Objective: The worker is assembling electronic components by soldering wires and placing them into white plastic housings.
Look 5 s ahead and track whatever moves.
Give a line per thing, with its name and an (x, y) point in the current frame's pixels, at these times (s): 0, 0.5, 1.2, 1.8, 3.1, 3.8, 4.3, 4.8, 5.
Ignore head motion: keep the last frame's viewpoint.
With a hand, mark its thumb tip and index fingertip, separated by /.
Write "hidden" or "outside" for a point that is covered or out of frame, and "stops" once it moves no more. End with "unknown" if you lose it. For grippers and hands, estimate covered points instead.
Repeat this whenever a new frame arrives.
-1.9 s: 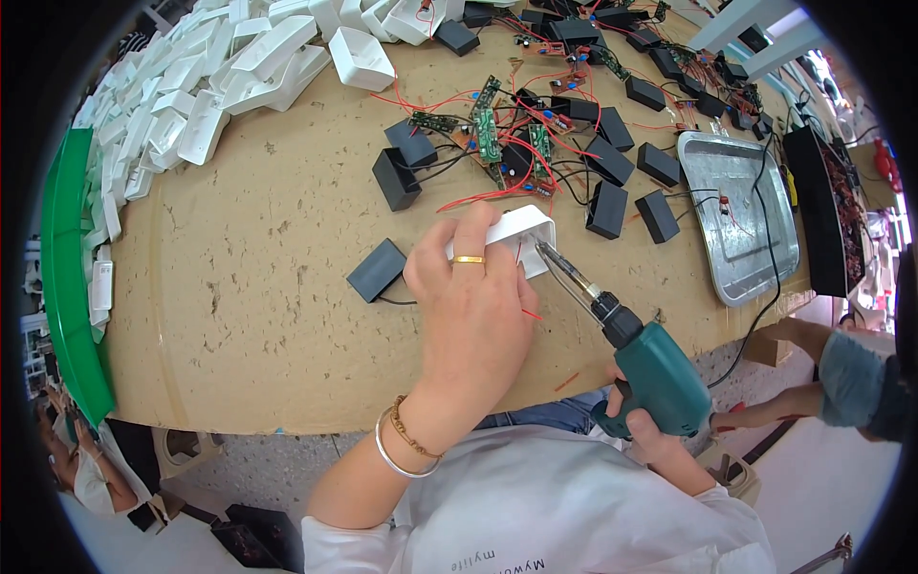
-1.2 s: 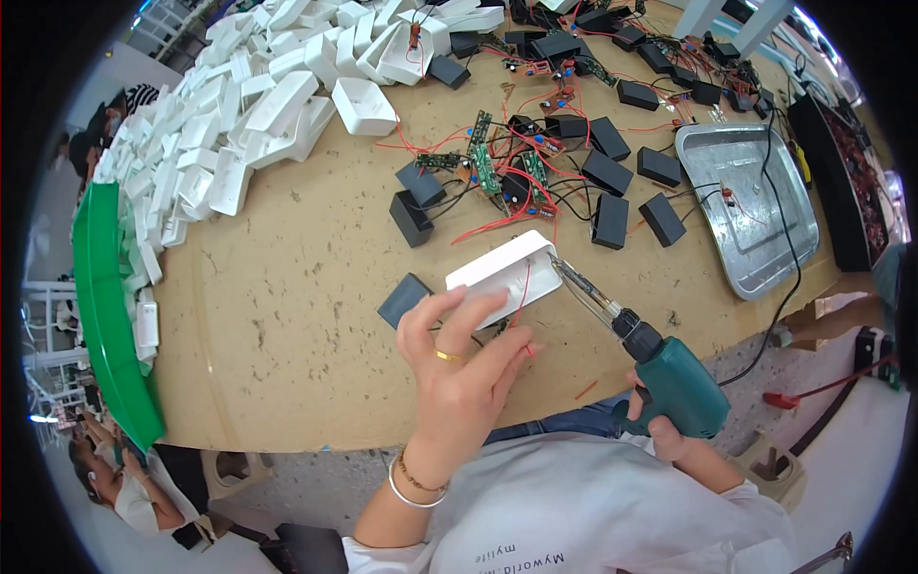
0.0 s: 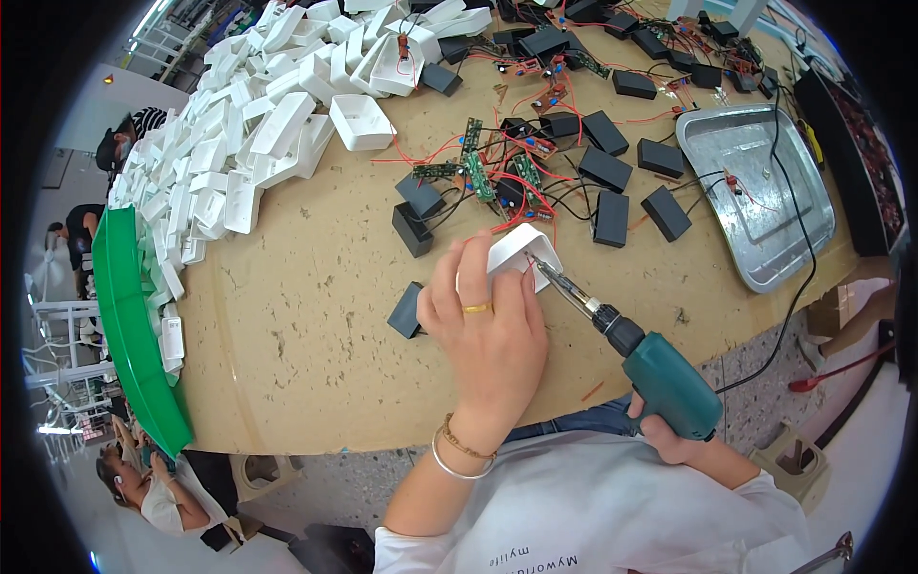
teal soldering gun: (663, 379) (662, 377) (655, 365) (658, 353) (827, 346) (859, 305) (846, 320) (826, 340) (850, 254)
green plastic tray: (132, 337) (132, 337) (132, 337) (132, 337) (132, 337) (132, 337) (132, 329) (118, 363) (122, 394)
white plastic housing: (509, 264) (510, 259) (513, 257) (513, 258) (515, 271) (499, 281) stops
left hand: (518, 281)/(509, 283) (518, 274)/(516, 278) (517, 272)/(514, 269) (525, 278)/(513, 268) (519, 309)/(501, 298) (221, 312)/(201, 311) (175, 378)/(149, 382) (164, 415)/(150, 426) (194, 493)/(182, 506)
right hand: (633, 421)/(633, 385) (630, 417)/(633, 391) (625, 408)/(628, 390) (627, 400)/(630, 374) (789, 392)/(788, 319) (827, 321)/(841, 303) unknown

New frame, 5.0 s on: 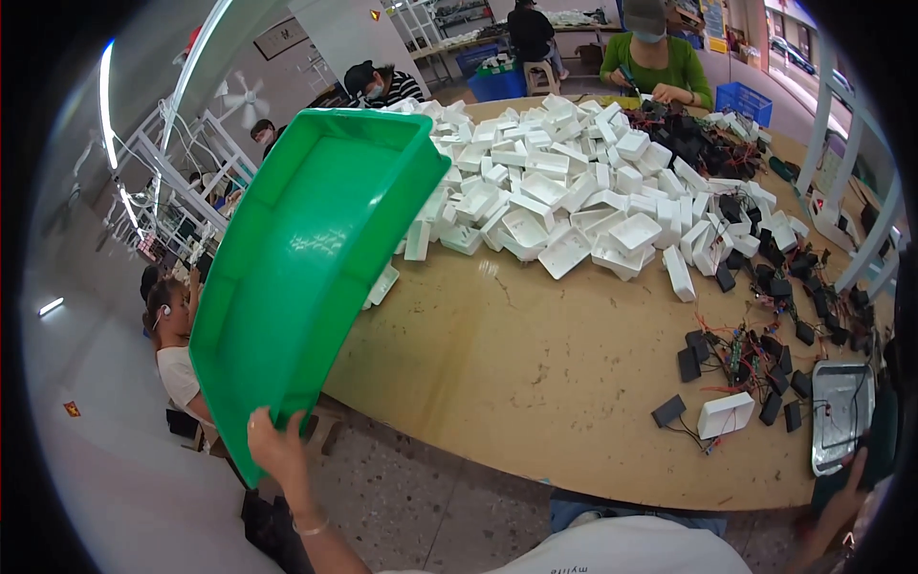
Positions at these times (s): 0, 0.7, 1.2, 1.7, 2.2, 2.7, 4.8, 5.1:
teal soldering gun: (869, 456) (874, 407) (872, 417) (870, 406) (872, 432) (862, 418) (835, 433) (822, 451)
green plastic tray: (304, 273) (429, 417) (424, 384) (437, 396) (426, 369) (434, 364) (426, 343) (426, 343)
white plastic housing: (635, 232) (635, 232) (635, 232) (635, 232) (635, 232) (635, 232) (726, 348) (715, 410)
left hand: (297, 412)/(273, 411) (468, 545)/(448, 548) (468, 486)/(449, 486) (388, 545)/(378, 545) (484, 425)/(458, 379) (552, 439)/(544, 379) (727, 322)/(711, 291) (705, 415)/(695, 399)
right hand: (856, 464)/(861, 452) (862, 423)/(861, 407) (861, 431)/(860, 416) (858, 422)/(855, 410) (860, 445)/(860, 430) (851, 435)/(851, 420) (823, 456)/(819, 427) (811, 471)/(807, 442)

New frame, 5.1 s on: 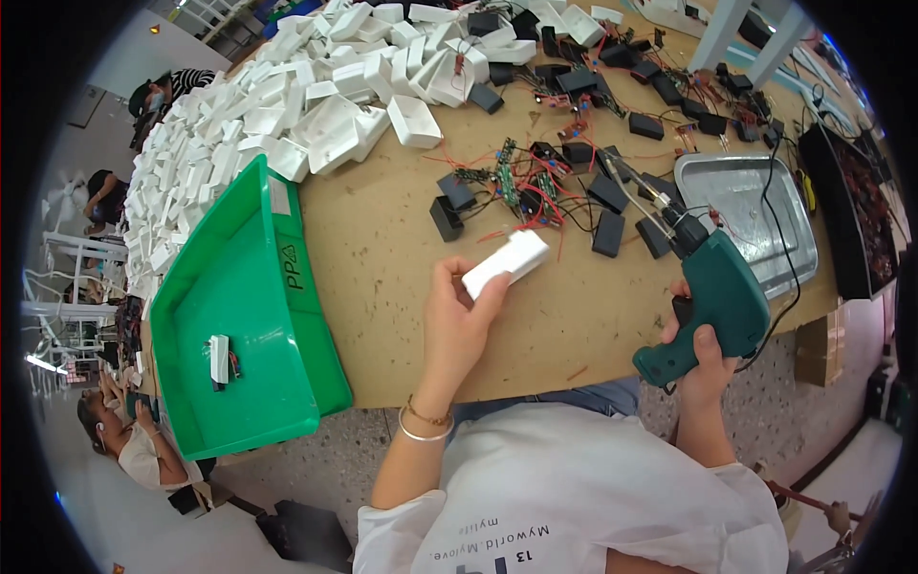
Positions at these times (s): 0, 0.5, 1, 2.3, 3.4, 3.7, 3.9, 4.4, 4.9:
teal soldering gun: (721, 290) (702, 300) (700, 292) (697, 282) (704, 287) (710, 323) (704, 359) (669, 378) (666, 375)
white plastic housing: (505, 265) (519, 293) (516, 293) (516, 293) (499, 268) (539, 295) (540, 288) stops
black box wired to a circuit board: hidden hidden hidden (453, 334) (463, 400) (443, 395) stops
left hand: (494, 276)/(482, 258) (508, 295)/(495, 275) (487, 147)/(481, 138) (493, 263)/(494, 205) (489, 282)/(481, 283) (543, 329)/(533, 317) (537, 318)/(528, 311) (537, 315)/(533, 316) (535, 315)/(531, 318)
right hand: (706, 326)/(693, 276) (706, 346)/(664, 305) (711, 329)/(660, 298) (709, 316)/(661, 289) (714, 321)/(664, 288) (717, 365)/(666, 322) (696, 402)/(661, 347) (647, 416)/(651, 365) (643, 409)/(647, 364)

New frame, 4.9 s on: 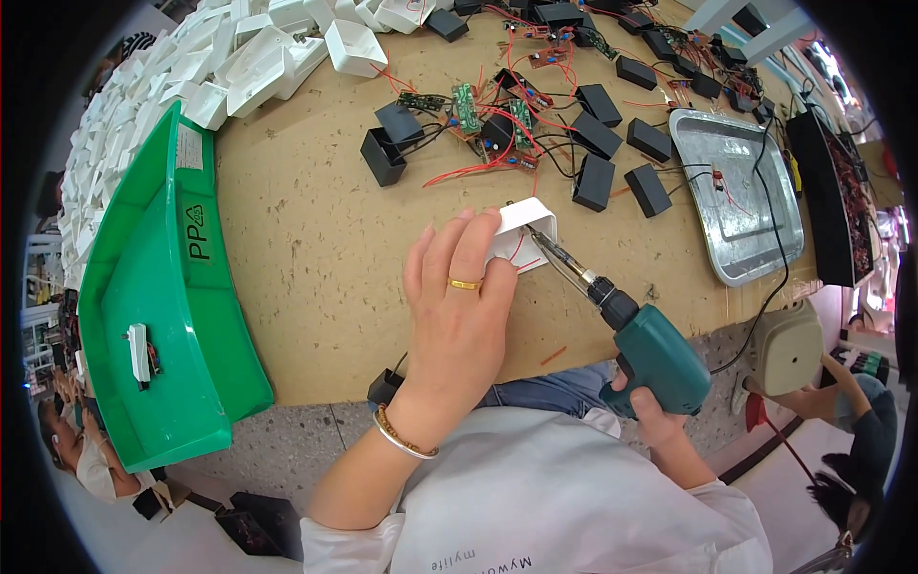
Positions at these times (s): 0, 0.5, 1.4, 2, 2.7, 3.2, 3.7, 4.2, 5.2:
teal soldering gun: (657, 354) (652, 354) (651, 353) (659, 362) (671, 370) (653, 370) stops
right hand: (632, 395)/(631, 340) (621, 392)/(631, 343) (622, 385)/(624, 354) (626, 400)/(635, 347) (644, 411)/(642, 347) (611, 408)/(624, 359) (611, 406)/(625, 356) (610, 404)/(618, 364) (610, 398)/(613, 376)

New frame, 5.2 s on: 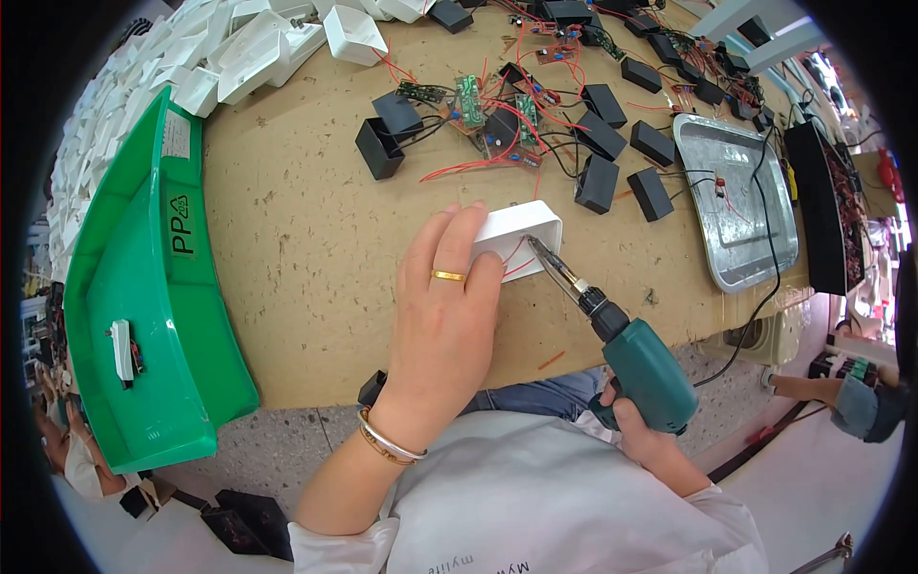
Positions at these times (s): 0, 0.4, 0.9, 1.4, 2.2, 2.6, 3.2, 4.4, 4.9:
teal soldering gun: (644, 370) (663, 384) (671, 385) (659, 379) (647, 370) (641, 367) (635, 364) (644, 375) (676, 369)
left hand: (481, 282)/(486, 270) (485, 282)/(481, 278) (498, 281)/(485, 276) (497, 272)/(495, 249) (504, 255)/(501, 235) (507, 253)/(499, 238) (508, 255)/(499, 240) stops
right hand: (605, 402)/(608, 379) (630, 417)/(620, 380) (636, 429)/(621, 361) (623, 419)/(613, 371) (604, 404)/(612, 359) (602, 400)/(604, 368) (596, 399)/(599, 372) (606, 401)/(604, 376) (642, 413)/(623, 349)

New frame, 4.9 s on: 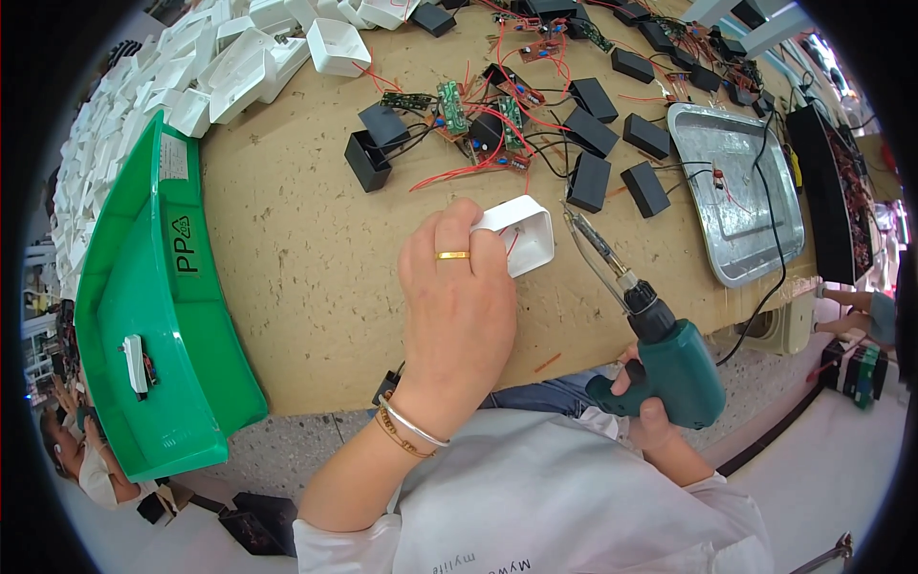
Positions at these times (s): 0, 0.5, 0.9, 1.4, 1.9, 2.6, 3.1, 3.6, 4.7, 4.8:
teal soldering gun: (677, 367) (675, 365) (677, 348) (689, 303) (681, 308) (702, 272) (700, 276) (701, 272) (540, 269) (573, 274)
white plastic housing: (508, 238) (507, 239) (476, 243) (102, 294) (125, 299) stops
white plastic housing: (339, 47) (339, 47) (339, 47) (339, 47) (336, 52) (475, 236) (418, 222) stops
black box wired to a circuit board: (387, 387) (384, 388) (250, 356) (156, 323) (151, 361) stops
black box wired to a circuit board: (367, 161) (367, 161) (367, 161) (367, 161) (367, 161) (367, 161) (413, 105) (307, 224) (377, 400) (366, 384)
left hand: (497, 259)/(487, 250) (497, 272)/(490, 246) (457, 289)/(420, 210) (111, 297)/(111, 307) (339, 58)/(306, 53) (463, 259)/(452, 220) (438, 130)/(416, 84) (322, 156)/(299, 162) (345, 355)/(343, 343) (336, 341)/(333, 335)
right hand: (642, 413)/(624, 347) (642, 408)/(624, 344) (658, 395)/(629, 339) (675, 340)/(643, 303) (670, 350)/(637, 307) (693, 327)/(653, 273) (692, 325)/(653, 272) (694, 320)/(656, 269) (488, 360)/(501, 296) (495, 347)/(513, 286)

